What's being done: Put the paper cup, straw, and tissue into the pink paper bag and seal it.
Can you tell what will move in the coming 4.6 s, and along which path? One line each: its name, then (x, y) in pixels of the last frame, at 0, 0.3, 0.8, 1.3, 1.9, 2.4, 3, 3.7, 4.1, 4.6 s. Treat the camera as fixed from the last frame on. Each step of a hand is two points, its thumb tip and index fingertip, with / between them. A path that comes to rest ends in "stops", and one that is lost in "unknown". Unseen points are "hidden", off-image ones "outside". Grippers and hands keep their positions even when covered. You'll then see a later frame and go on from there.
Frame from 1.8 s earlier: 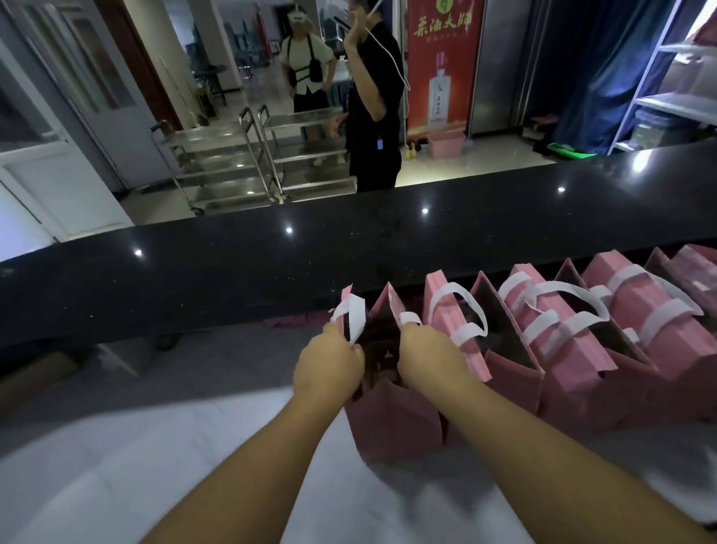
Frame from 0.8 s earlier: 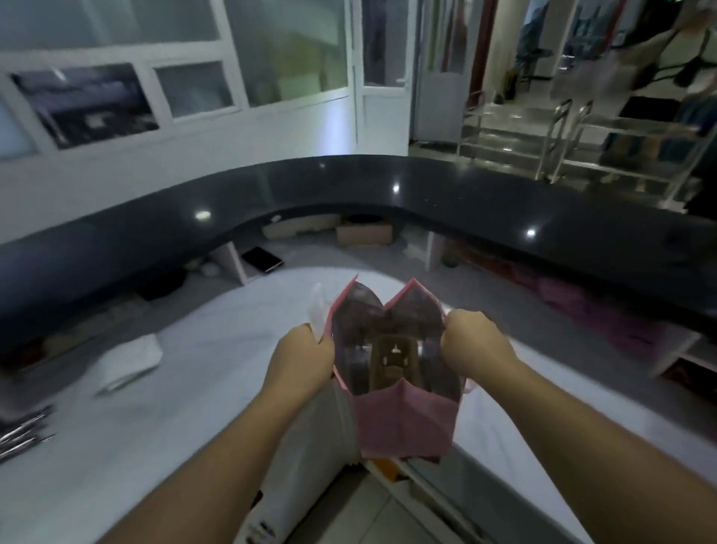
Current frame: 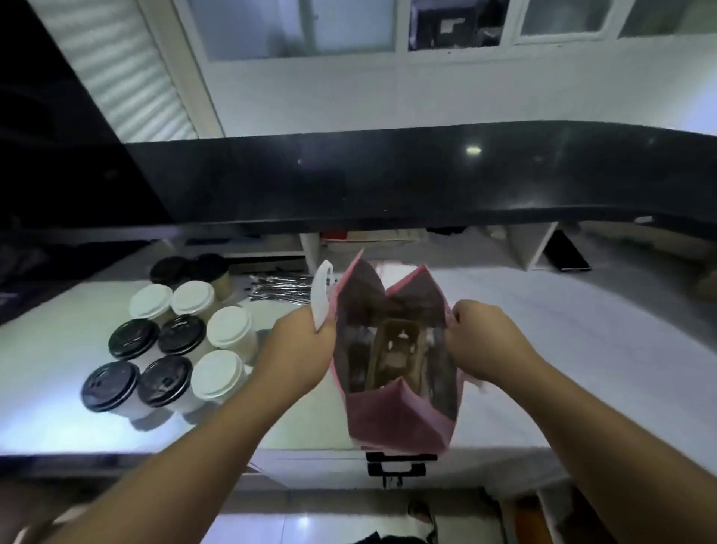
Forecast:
pink bag with white handles: (394, 365) (354, 345) (330, 335) (339, 343) (339, 354) (352, 340) (347, 332) (345, 329) stops
white-lidded paper cup: (233, 333) (233, 333) (233, 333) (235, 328) (327, 243) (361, 311) (357, 322) (348, 306) stops
white-lidded paper cup: (221, 378) (221, 378) (221, 378) (221, 378) (221, 378) (221, 378) (221, 378) (221, 378) (224, 378) (237, 278)
left hand: (329, 311)/(329, 335) (288, 305)/(290, 327) (275, 328)/(281, 291) (240, 342)/(239, 307) (336, 270)/(338, 200) (351, 317)/(363, 287) (348, 332)/(356, 297) (276, 245)/(289, 232) (224, 394)/(238, 341) (233, 306)/(234, 244)
right hand: (444, 326)/(450, 335) (394, 303)/(398, 313) (372, 310)/(378, 327) (371, 309)/(376, 326) (367, 305)/(385, 330) (388, 305)/(397, 326) (393, 308)/(402, 322) (376, 299)/(387, 323) (368, 298)/(378, 320) (365, 300)/(379, 324)

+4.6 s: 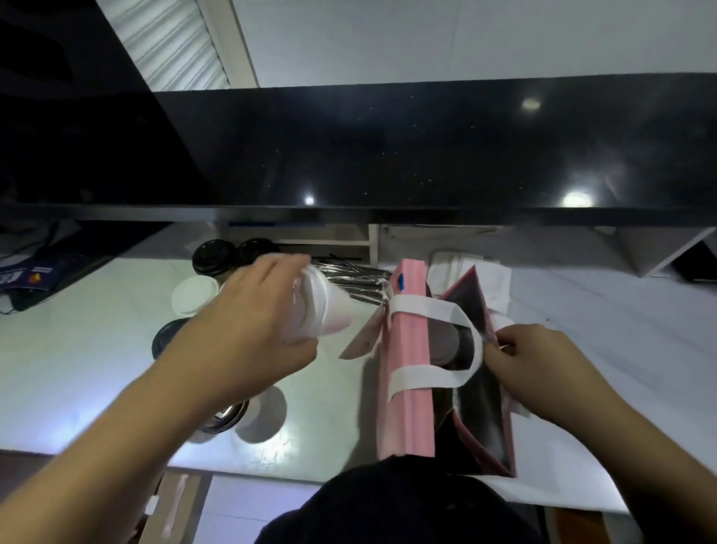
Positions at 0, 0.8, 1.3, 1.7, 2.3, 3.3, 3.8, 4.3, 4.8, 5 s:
pink bag with white handles: (445, 376) (462, 382) (459, 386) (456, 380) (454, 365) (459, 362) (456, 354) (456, 357) (466, 376) (464, 375)
white-lidded paper cup: (317, 305) (461, 385) (454, 401) (450, 413) (442, 387) stops
wrapped black straws: hidden hidden hidden hidden hidden (364, 306) (364, 314) (432, 196) (521, 326) hidden
left hand: (314, 346)/(313, 258) (445, 405)/(458, 354) (432, 397)/(458, 362) (427, 393)/(458, 379) (408, 232)/(413, 239) (343, 303)/(351, 299) (360, 318)/(356, 319) (442, 221)/(452, 200) (501, 339)/(509, 333) (471, 312)/(498, 295)
right hand: (479, 338)/(501, 375) (522, 336)/(541, 379) (533, 341)/(549, 378) (526, 350)/(544, 378) (521, 325)/(521, 362) (517, 331)/(523, 365) (509, 322)/(519, 355) (510, 326)/(527, 364) (527, 335)/(544, 370) (524, 334)/(538, 367)

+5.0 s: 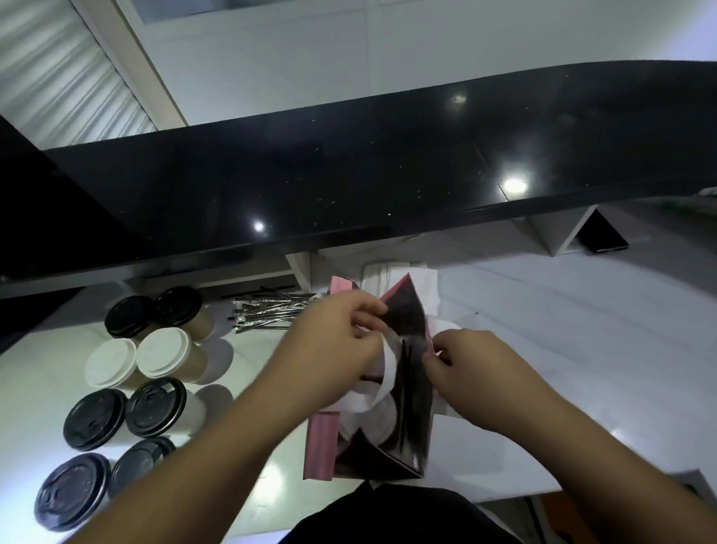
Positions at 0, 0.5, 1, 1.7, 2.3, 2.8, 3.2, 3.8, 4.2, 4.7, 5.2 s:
pink bag with white handles: (375, 398) (356, 383) (362, 373) (357, 385) (358, 367) (358, 362) (356, 361) (354, 369) (359, 384) (351, 391) (343, 399)
white tissue: (417, 285) (417, 285) (417, 285) (417, 285) (403, 285) (409, 287) (412, 285) (429, 266) (392, 321) (330, 328) (337, 383)
left hand: (368, 336)/(390, 314) (348, 481)/(305, 421) (297, 397)/(295, 383) (281, 311)/(302, 307) (285, 309)/(306, 309) (285, 311)/(305, 307) (284, 308)/(305, 306) (283, 305)/(302, 299) (274, 306)/(291, 303) (273, 305)/(288, 303) (276, 318)/(291, 315)
right hand: (425, 345)/(443, 375) (395, 306)/(404, 274) (411, 301)/(411, 282) (461, 363)/(455, 380) (397, 306)/(393, 289) (397, 301)/(398, 295) (402, 296)/(399, 294) (443, 247)/(439, 248) (370, 290)/(363, 293) (350, 344)/(331, 327) (348, 376)/(361, 389)

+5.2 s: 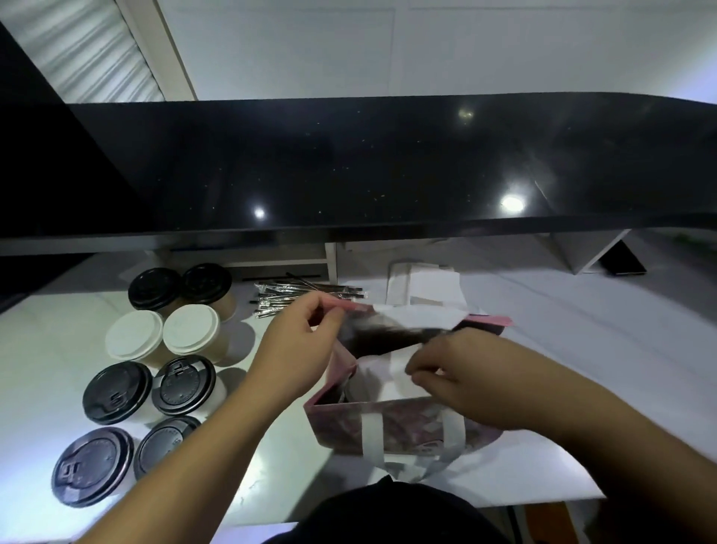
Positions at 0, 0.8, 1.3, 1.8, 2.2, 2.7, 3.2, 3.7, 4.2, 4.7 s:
pink bag with white handles: (401, 393) (414, 394) (411, 390) (411, 391) (414, 397) (418, 397) (412, 394) (405, 395) (358, 246) (229, 118)
left hand: (335, 305)/(352, 302) (336, 387)/(359, 358) (337, 368)/(348, 345) (344, 373)/(365, 366) (365, 369)/(382, 361) (400, 386)/(411, 372) (335, 348)/(353, 336) (330, 328)/(347, 318) (236, 254)/(242, 225) (186, 169)/(178, 140)
right hand: (415, 369)/(422, 383) (485, 393)/(464, 369) (477, 376)/(477, 343) (476, 374)/(470, 356) (440, 371)/(428, 355) (474, 367)/(472, 361) (486, 365)/(478, 358) (462, 368)/(447, 364) (396, 127)/(438, 156) (236, 21)/(238, 20)

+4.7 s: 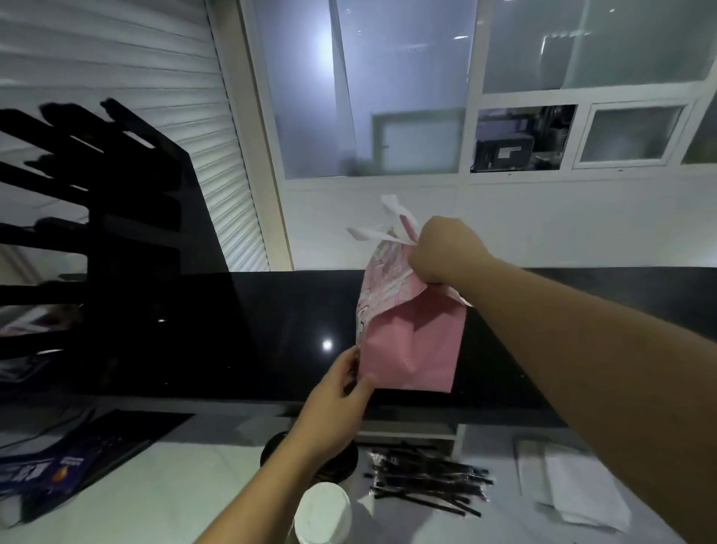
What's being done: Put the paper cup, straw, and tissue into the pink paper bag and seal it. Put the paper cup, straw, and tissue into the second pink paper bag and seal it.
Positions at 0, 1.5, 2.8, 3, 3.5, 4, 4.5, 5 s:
pink bag with white handles: (410, 320) (369, 300) stops
left hand: (379, 367)/(368, 337) (549, 501)/(521, 443) unknown
right hand: (423, 250)/(430, 253) (600, 502)/(625, 464) unknown

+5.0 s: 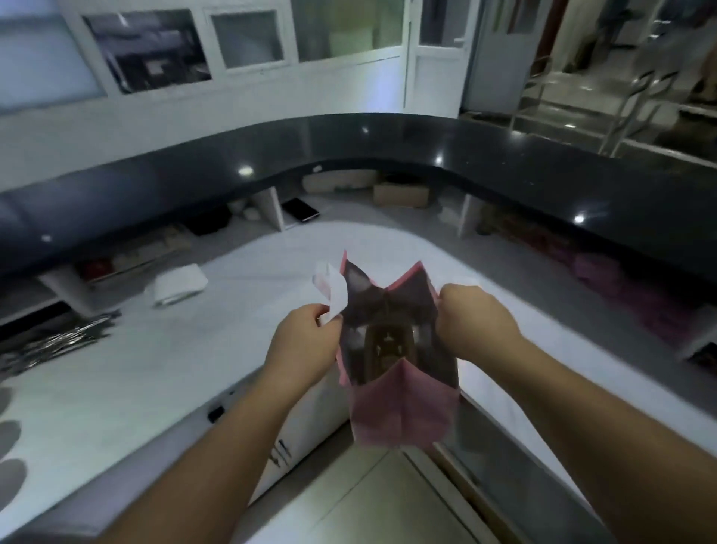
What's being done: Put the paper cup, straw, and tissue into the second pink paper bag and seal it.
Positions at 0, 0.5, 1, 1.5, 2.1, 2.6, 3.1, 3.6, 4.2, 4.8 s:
pink bag with white handles: (398, 359) (199, 356) (77, 365) (36, 368) (58, 367) (62, 364) (62, 368) (65, 362) (54, 365) (49, 362)
black-lidded paper cup: hidden outside outside outside outside outside (28, 317) (69, 335) (82, 346) (36, 341)
left hand: (334, 311)/(332, 339) (107, 328)/(116, 349) outside outside outside outside (16, 332)/(18, 285) (61, 349)/(59, 318) (81, 362)/(81, 331) outside
right hand: (446, 317)/(446, 317) (217, 291)/(218, 300) (78, 300)/(94, 311) (46, 312)/(62, 324) (51, 312)/(57, 321) (58, 313)/(68, 322) (67, 307)/(76, 321) (82, 303)/(90, 314) (78, 307)/(77, 315) (64, 302)/(69, 318)

